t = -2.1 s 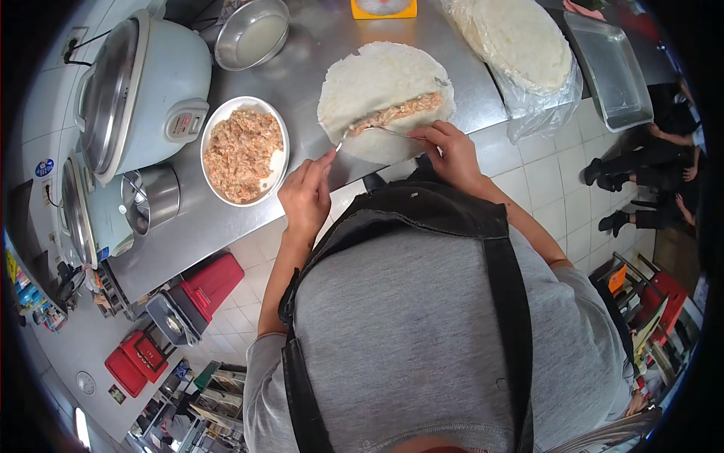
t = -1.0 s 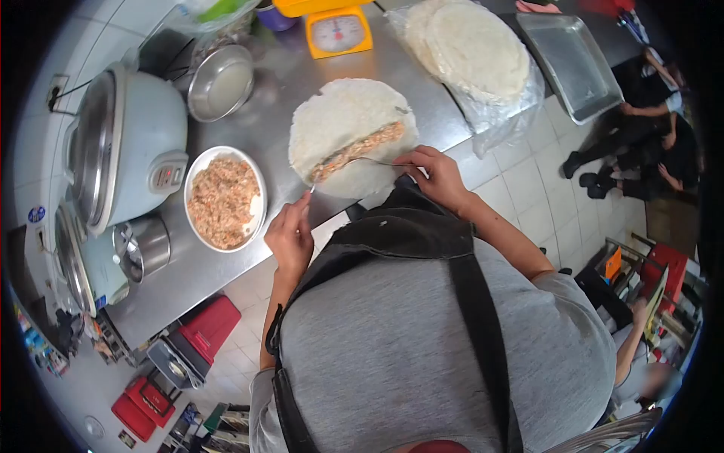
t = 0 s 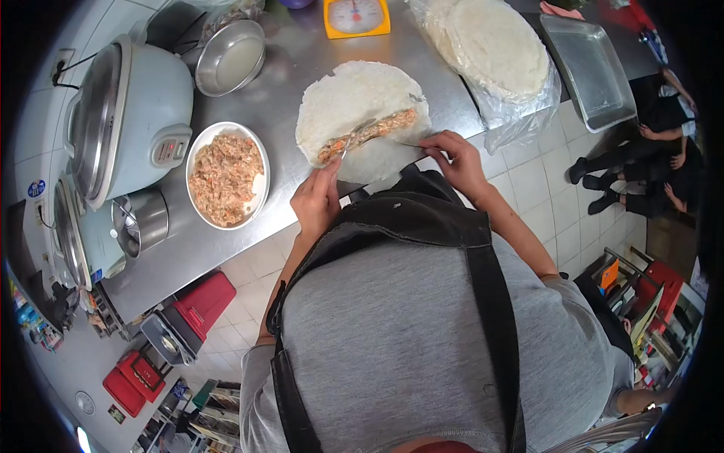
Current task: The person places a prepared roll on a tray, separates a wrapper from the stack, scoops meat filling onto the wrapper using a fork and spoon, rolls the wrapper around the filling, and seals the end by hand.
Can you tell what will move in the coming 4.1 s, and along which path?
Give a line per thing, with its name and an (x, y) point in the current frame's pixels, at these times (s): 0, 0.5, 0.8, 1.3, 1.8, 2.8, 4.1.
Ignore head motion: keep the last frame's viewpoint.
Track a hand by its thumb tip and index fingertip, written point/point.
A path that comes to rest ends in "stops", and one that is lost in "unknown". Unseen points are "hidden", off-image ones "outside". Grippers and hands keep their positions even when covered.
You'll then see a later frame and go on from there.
metal spoon: (345, 149) (368, 139) (327, 136) (326, 166) (320, 169) (380, 141) (347, 144)
metal fork: (405, 144) (436, 134) (422, 145) (388, 150) (377, 152) (440, 129) (438, 136)
left hand: (332, 175)/(338, 160) (357, 163)/(366, 145) (315, 165)/(320, 150) (310, 189)/(316, 175) (309, 191)/(313, 176) (363, 163)/(372, 148) (336, 175)/(342, 156)
right hand: (429, 151)/(423, 145) (459, 140)/(454, 134) (456, 151)/(450, 145) (414, 154)/(407, 148) (407, 156)/(398, 150) (464, 140)/(460, 133) (451, 143)/(446, 135)

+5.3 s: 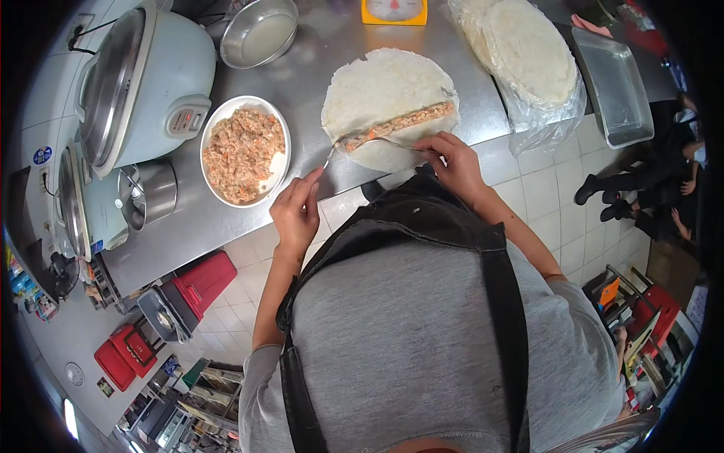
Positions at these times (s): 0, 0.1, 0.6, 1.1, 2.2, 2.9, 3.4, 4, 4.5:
spring roll wrapper with meat filling: (390, 110) (390, 110) (390, 110) (390, 110) (389, 110) (388, 108) (385, 92) stops
metal spoon: (328, 160) (339, 162) (243, 177) (252, 184) stops
metal fork: (400, 145) (406, 145) (284, 158) (285, 180) (264, 198) stops
left hand: (316, 185)/(323, 170) (322, 183)/(331, 167) (245, 205)/(241, 195) (258, 204)/(248, 199) (270, 206)/(262, 199) (371, 154)/(373, 149) (359, 116)/(351, 115) (382, 134)/(375, 107) (378, 136)/(366, 108)
right hand: (426, 154)/(418, 147) (432, 155)/(425, 147) (316, 168)/(302, 156) (292, 192)/(289, 183) (436, 160)/(421, 146) (435, 131)/(421, 119) (418, 95)/(421, 86) (410, 130)/(394, 102) (420, 123)/(404, 94)

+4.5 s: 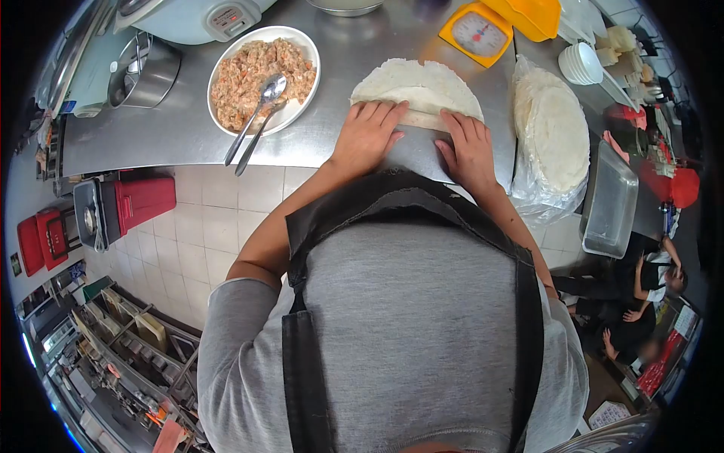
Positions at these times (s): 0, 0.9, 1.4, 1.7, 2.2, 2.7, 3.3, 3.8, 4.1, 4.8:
left hand: (399, 135)/(406, 104) (383, 133)/(400, 103) (403, 137)/(420, 97) (412, 137)/(430, 96) (421, 141)/(440, 96) (440, 142)/(462, 100) (401, 134)/(422, 87) (397, 135)/(415, 86) (401, 135)/(417, 87) (386, 135)/(404, 80)
right hand: (440, 145)/(444, 112) (456, 147)/(455, 120) (441, 147)/(440, 114) (430, 143)/(426, 109) (451, 146)/(448, 109) (460, 147)/(458, 111) (449, 151)/(446, 110) (411, 138)/(405, 104) (412, 137)/(404, 106) (443, 145)/(440, 112)

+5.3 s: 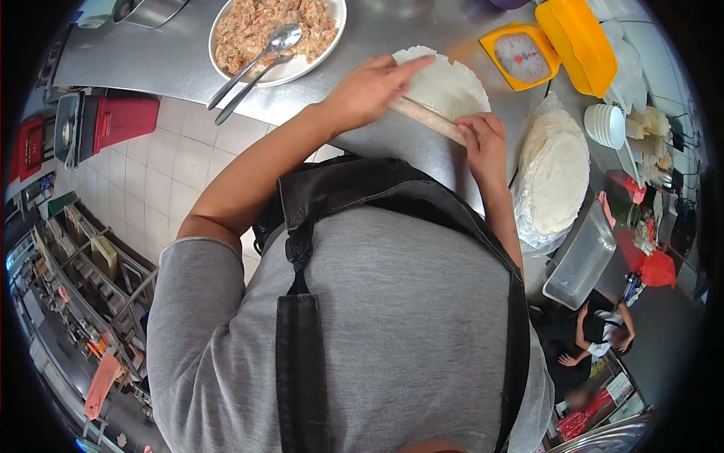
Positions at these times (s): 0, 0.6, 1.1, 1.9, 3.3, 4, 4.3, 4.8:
spring roll wrapper with meat filling: (437, 97) (430, 100) (438, 97) (447, 93) (460, 85) (447, 81) (448, 102) (449, 115)
left hand: (399, 100)/(434, 61) (412, 125)/(449, 88) (420, 119)/(457, 79) (430, 105)/(467, 64) (434, 97)/(468, 59) (412, 89)/(443, 50) (409, 120)/(436, 73) outside
right hand: (461, 129)/(459, 120) (432, 135)/(433, 117) (441, 137)/(444, 116) (450, 129)/(453, 108) (449, 109)/(453, 89) (451, 105)/(450, 86) (458, 125)/(452, 103) (424, 161)/(433, 125)

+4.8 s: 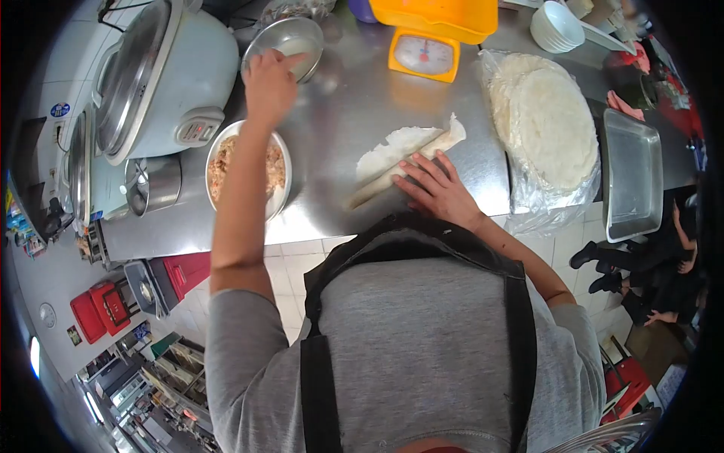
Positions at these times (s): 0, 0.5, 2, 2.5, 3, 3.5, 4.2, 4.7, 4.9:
left hand: (286, 72)/(302, 55) (274, 78)/(308, 72) (371, 140)/(411, 120) (364, 164)/(405, 147) (324, 198)/(368, 181) (383, 154)/(422, 139) (313, 187)/(352, 165) (388, 130)/(429, 117) (356, 161)/(395, 142)

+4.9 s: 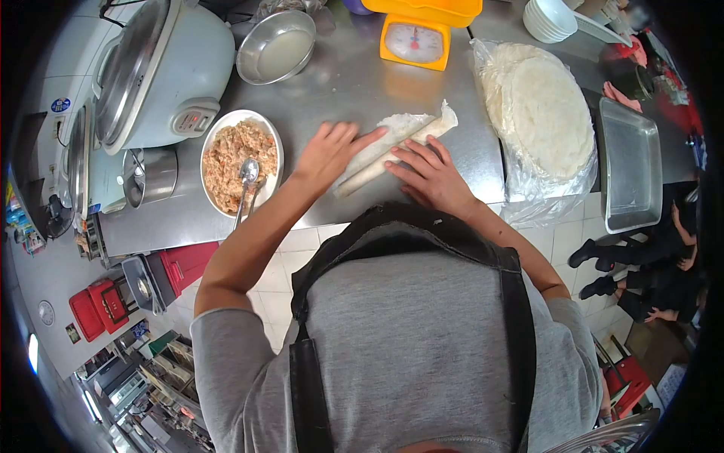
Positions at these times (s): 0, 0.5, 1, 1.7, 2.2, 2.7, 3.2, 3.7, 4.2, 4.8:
spring roll wrapper with meat filling: (393, 145) (391, 139) (388, 139) (384, 137) (379, 131) (370, 113) (392, 136) (405, 141) (415, 148) (387, 163)
left hand: (348, 148)/(386, 128) (384, 179)/(387, 164) (372, 160)/(374, 133) (376, 148)/(376, 118) (370, 134)/(358, 100) (367, 123)/(354, 89) (391, 151)/(367, 111) (396, 217)/(401, 190) (422, 183)/(426, 136) (355, 157)/(358, 137)
right hand: (408, 188)/(388, 164) (410, 161)/(402, 149) (402, 142)/(393, 137) (392, 139)/(388, 133) (389, 135)/(379, 124) (414, 133)/(406, 110) (395, 114)/(387, 112) (417, 119)/(394, 110) (363, 163)/(370, 143) (354, 173)/(358, 148)

